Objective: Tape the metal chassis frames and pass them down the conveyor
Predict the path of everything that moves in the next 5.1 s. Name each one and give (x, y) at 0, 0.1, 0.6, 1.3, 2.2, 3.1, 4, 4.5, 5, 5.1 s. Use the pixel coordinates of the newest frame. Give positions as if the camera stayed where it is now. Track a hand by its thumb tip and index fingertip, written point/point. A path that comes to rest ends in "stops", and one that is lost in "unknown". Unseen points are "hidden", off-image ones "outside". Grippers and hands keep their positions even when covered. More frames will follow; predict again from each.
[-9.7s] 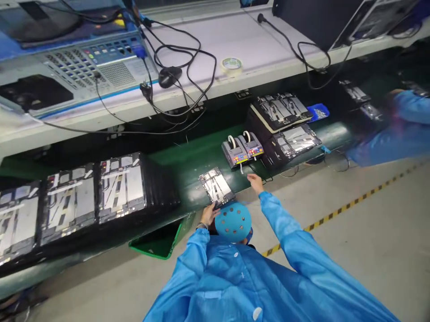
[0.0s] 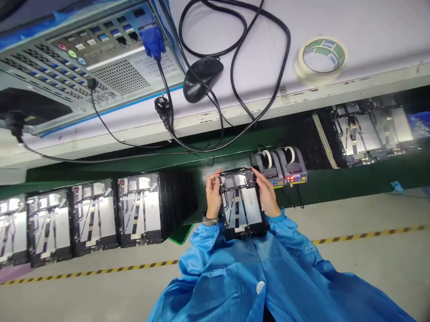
short white tape strip: hidden hidden hidden (273, 192) (275, 200) (226, 191) (231, 194) (234, 193) hidden hidden
left hand: (218, 179)/(221, 177) (217, 179)/(221, 175) (215, 178)/(221, 177) (213, 182)/(215, 177) (215, 192)/(214, 187) (218, 195)/(219, 190) (223, 198)/(217, 182) (220, 205)/(219, 196) (244, 220)/(245, 203) (245, 219)/(246, 203)
right hand: (259, 178)/(253, 169) (258, 178)/(252, 169) (255, 175)/(249, 167) (275, 193)/(275, 191) (280, 205)/(276, 204) (231, 194)/(234, 196) (236, 197)/(239, 199) (240, 194)/(246, 197) (245, 192)/(247, 195) (244, 192)/(248, 194)

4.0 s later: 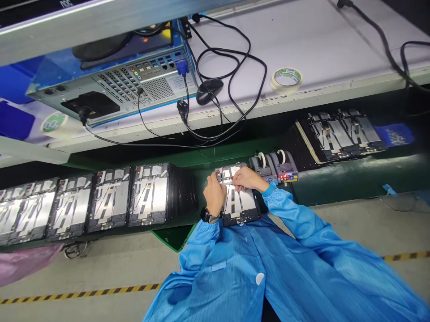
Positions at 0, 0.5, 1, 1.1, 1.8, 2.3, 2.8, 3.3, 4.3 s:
left hand: (221, 185)/(216, 171) (218, 189)/(217, 182) (239, 203)/(239, 188) (240, 203)/(241, 188) (241, 200)/(239, 186) stops
right hand: (232, 184)/(234, 185) (236, 182)/(241, 184) (240, 181)/(242, 183) (239, 181)/(243, 183) (253, 180)/(256, 182) (235, 177)/(236, 174) (239, 176)/(236, 175) (241, 174)/(239, 175) (237, 174)/(238, 176)

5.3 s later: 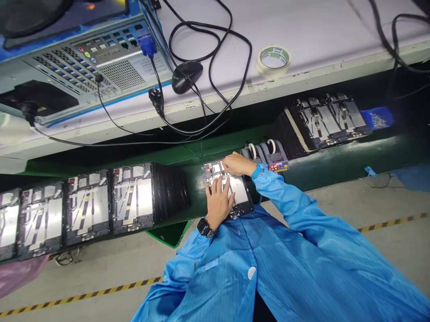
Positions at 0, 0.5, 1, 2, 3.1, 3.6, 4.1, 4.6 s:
short white tape strip: hidden hidden hidden (281, 179) hidden (260, 154) (244, 144) (240, 143)
left hand: (233, 193)/(230, 178) (232, 190)/(229, 176) (232, 193)/(229, 178) (222, 179)/(213, 169) (219, 176)/(216, 167) (236, 161)/(232, 151) (238, 167)/(232, 155) (233, 166)/(232, 155)
right hand: (228, 169)/(228, 172) (228, 170)/(229, 168) (244, 181)/(245, 183) (280, 178)/(281, 180) unknown

